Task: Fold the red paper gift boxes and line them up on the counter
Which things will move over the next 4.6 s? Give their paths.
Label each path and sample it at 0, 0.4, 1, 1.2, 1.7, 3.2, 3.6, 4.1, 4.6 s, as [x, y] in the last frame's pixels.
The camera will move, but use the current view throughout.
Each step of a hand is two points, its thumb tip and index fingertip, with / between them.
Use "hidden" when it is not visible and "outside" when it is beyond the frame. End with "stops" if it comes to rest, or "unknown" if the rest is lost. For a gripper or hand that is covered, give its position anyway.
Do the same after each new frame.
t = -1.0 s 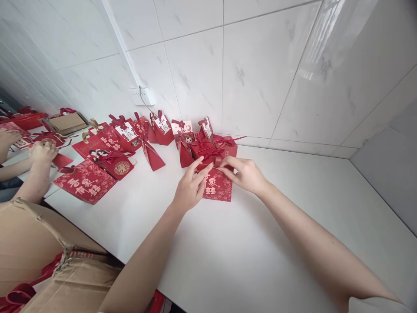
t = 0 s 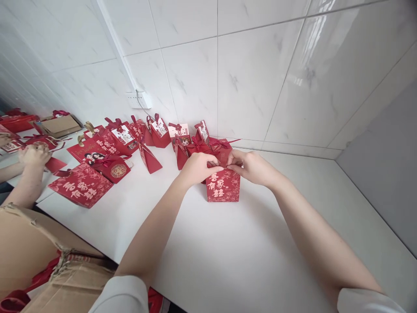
red floral gift box with loop handle: [223, 185] [231, 183] [226, 184] [223, 182] [219, 185] [232, 191] [234, 181] [235, 181] [231, 195]
left hand: [222, 168]/[219, 169] [228, 174]/[226, 172] [223, 170]/[220, 172] [220, 168]/[219, 171] [223, 173]/[221, 176] [214, 180]/[226, 180] [218, 181]/[225, 178] [221, 181]/[224, 183] [226, 189]/[221, 173]
right hand: [231, 168]/[229, 166] [227, 161]/[231, 166] [223, 163]/[227, 153] [225, 171]/[222, 163] [227, 172]/[226, 175] unknown

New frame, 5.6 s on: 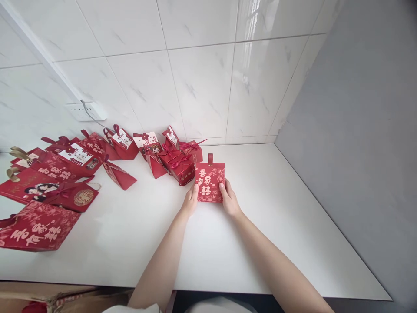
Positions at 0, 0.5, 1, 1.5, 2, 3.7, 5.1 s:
red floral gift box with loop handle: [210, 182] [210, 181] [212, 182] [206, 186] [204, 184] [225, 187] [223, 194]
left hand: [198, 184]/[203, 177] [198, 183]/[202, 177] [198, 181]/[203, 176] [195, 189]/[198, 176] [194, 187]/[194, 183] [219, 201]/[215, 194] [211, 203]/[208, 199]
right hand: [222, 184]/[220, 176] [222, 183]/[219, 179] [222, 184]/[220, 180] [217, 191]/[217, 179] [210, 197]/[212, 176] outside unknown

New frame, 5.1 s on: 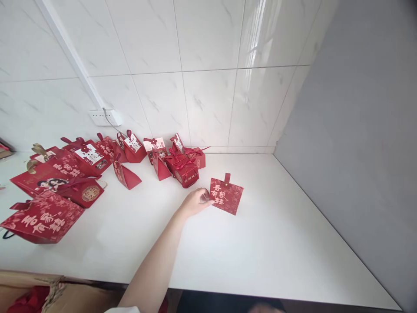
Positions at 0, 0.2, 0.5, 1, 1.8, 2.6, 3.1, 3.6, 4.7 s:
red floral gift box with loop handle: [225, 196] [228, 197] [227, 196] [216, 178] [217, 180] [219, 179] [219, 178] [218, 176] [218, 186]
left hand: [213, 203]/[211, 200] [218, 211]/[216, 204] [219, 207]/[213, 183] [205, 183]/[204, 186] [209, 182]/[211, 182] [208, 187]/[205, 194] [211, 191]/[211, 189] [208, 185]/[210, 188] [217, 198]/[218, 183]

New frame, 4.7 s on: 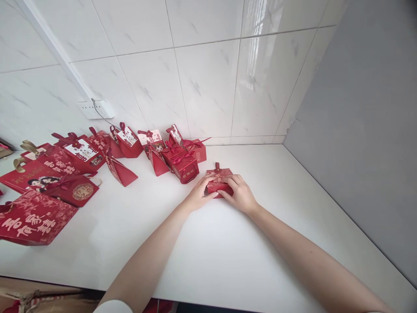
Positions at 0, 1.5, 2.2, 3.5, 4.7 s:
left hand: [218, 194]/[218, 178] [214, 193]/[215, 176] [216, 194]/[216, 175] [208, 183]/[214, 175] [210, 184]/[205, 164]
right hand: [221, 191]/[220, 182] [221, 187]/[220, 184] [219, 187]/[220, 186] [231, 180]/[227, 172] [235, 181]/[229, 173]

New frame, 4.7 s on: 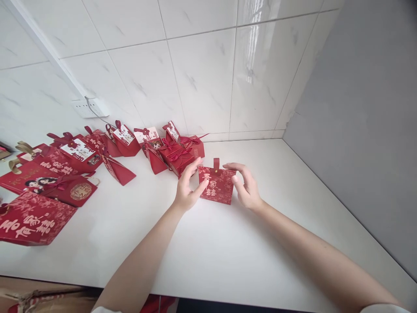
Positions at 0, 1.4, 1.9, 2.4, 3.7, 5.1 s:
red floral gift box with loop handle: [217, 184] [215, 197] [215, 199] [214, 202] [218, 198] [211, 185]
left hand: [208, 181]/[202, 161] [211, 186]/[211, 188] [211, 185]/[211, 188] [210, 186]/[209, 189] [212, 186]/[213, 188] [210, 179]/[205, 160]
right hand: [232, 177]/[226, 169] [220, 185]/[218, 186] [220, 186]/[220, 184] [219, 187]/[217, 185] [226, 175]/[215, 177] [217, 187]/[217, 172]

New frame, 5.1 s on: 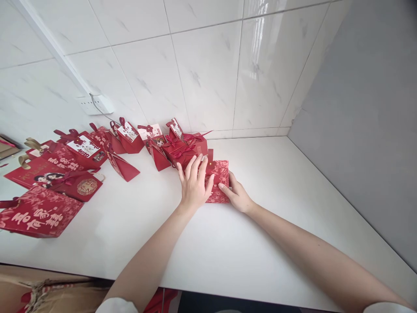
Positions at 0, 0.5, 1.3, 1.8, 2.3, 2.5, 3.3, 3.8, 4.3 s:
red floral gift box with loop handle: [214, 182] [215, 182] [223, 168] [223, 169] [223, 169] [223, 169] [223, 169] [223, 166] [222, 173]
left hand: [213, 176]/[208, 157] [211, 176]/[204, 157] [208, 173]/[212, 167] [207, 174]/[212, 168] [208, 174]/[213, 169] [208, 176]/[212, 167] [209, 180]/[211, 180] [212, 182]/[208, 182] [206, 174]/[211, 171]
right hand: [221, 184]/[220, 169] [221, 184]/[220, 170] [237, 169]/[231, 159] [236, 170]/[231, 160] [236, 169]/[231, 160] [237, 170]/[232, 160] [230, 176]/[233, 163] [236, 171]/[232, 176] [242, 167]/[235, 166]

